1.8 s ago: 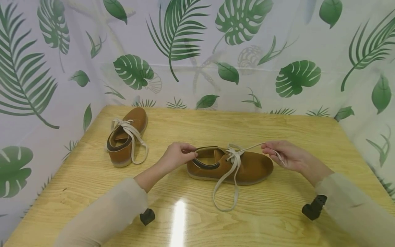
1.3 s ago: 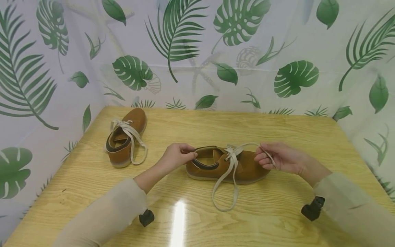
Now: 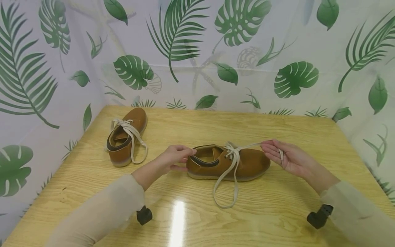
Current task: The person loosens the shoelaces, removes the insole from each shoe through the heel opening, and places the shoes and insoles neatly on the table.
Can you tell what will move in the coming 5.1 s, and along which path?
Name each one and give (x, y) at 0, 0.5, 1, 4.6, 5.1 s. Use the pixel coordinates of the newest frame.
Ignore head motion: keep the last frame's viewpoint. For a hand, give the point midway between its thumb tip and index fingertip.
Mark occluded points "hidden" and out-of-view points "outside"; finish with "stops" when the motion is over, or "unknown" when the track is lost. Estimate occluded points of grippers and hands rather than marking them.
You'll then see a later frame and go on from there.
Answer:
right hand: (268, 139) (276, 137) (280, 136) (296, 133) (271, 137)

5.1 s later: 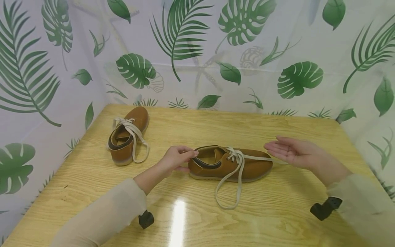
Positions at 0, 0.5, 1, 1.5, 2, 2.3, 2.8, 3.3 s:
cream flat shoelace: (240, 158) (240, 158) (239, 157) (239, 159) (250, 158) (254, 161) (263, 164) (271, 156)
right hand: (274, 138) (254, 140) (241, 148) (239, 152) (249, 149) (257, 144) (285, 127) (300, 122)

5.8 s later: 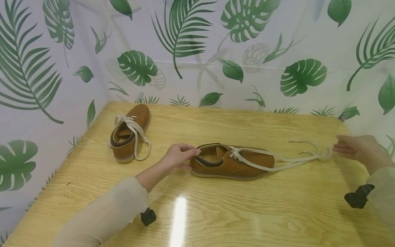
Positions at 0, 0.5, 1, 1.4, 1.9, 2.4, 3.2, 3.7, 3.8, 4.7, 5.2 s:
cream flat shoelace: (278, 158) (278, 158) (278, 158) (278, 158) (278, 158) (278, 158) (266, 170) (258, 177) (257, 178) (248, 175) (250, 171)

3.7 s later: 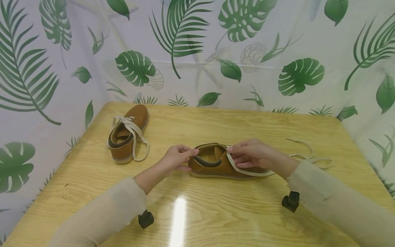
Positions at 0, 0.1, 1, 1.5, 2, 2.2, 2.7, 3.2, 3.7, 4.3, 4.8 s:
cream flat shoelace: (254, 172) (254, 173) (245, 170) (247, 166) (244, 165) (243, 163) (245, 155) (245, 151) (241, 150) (238, 144) (237, 142)
right hand: (232, 149) (232, 150) (233, 145) (230, 147) (232, 143) (234, 142) (233, 138) (239, 136) (239, 131) (237, 132) (244, 126)

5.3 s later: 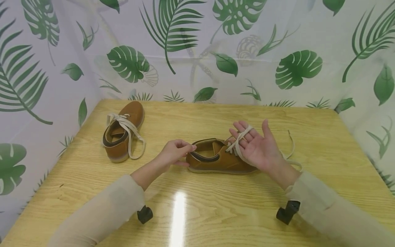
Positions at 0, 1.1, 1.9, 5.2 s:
cream flat shoelace: (239, 140) (257, 130) (269, 130) hidden
right hand: (251, 120) (272, 114) (284, 117) unknown

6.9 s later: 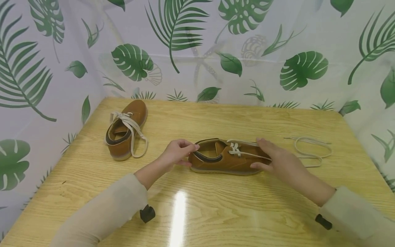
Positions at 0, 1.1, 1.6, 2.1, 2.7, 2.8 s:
left hand: (203, 146) (204, 145) (204, 146) (199, 142) (213, 138) (216, 139)
right hand: (256, 151) (250, 158) stops

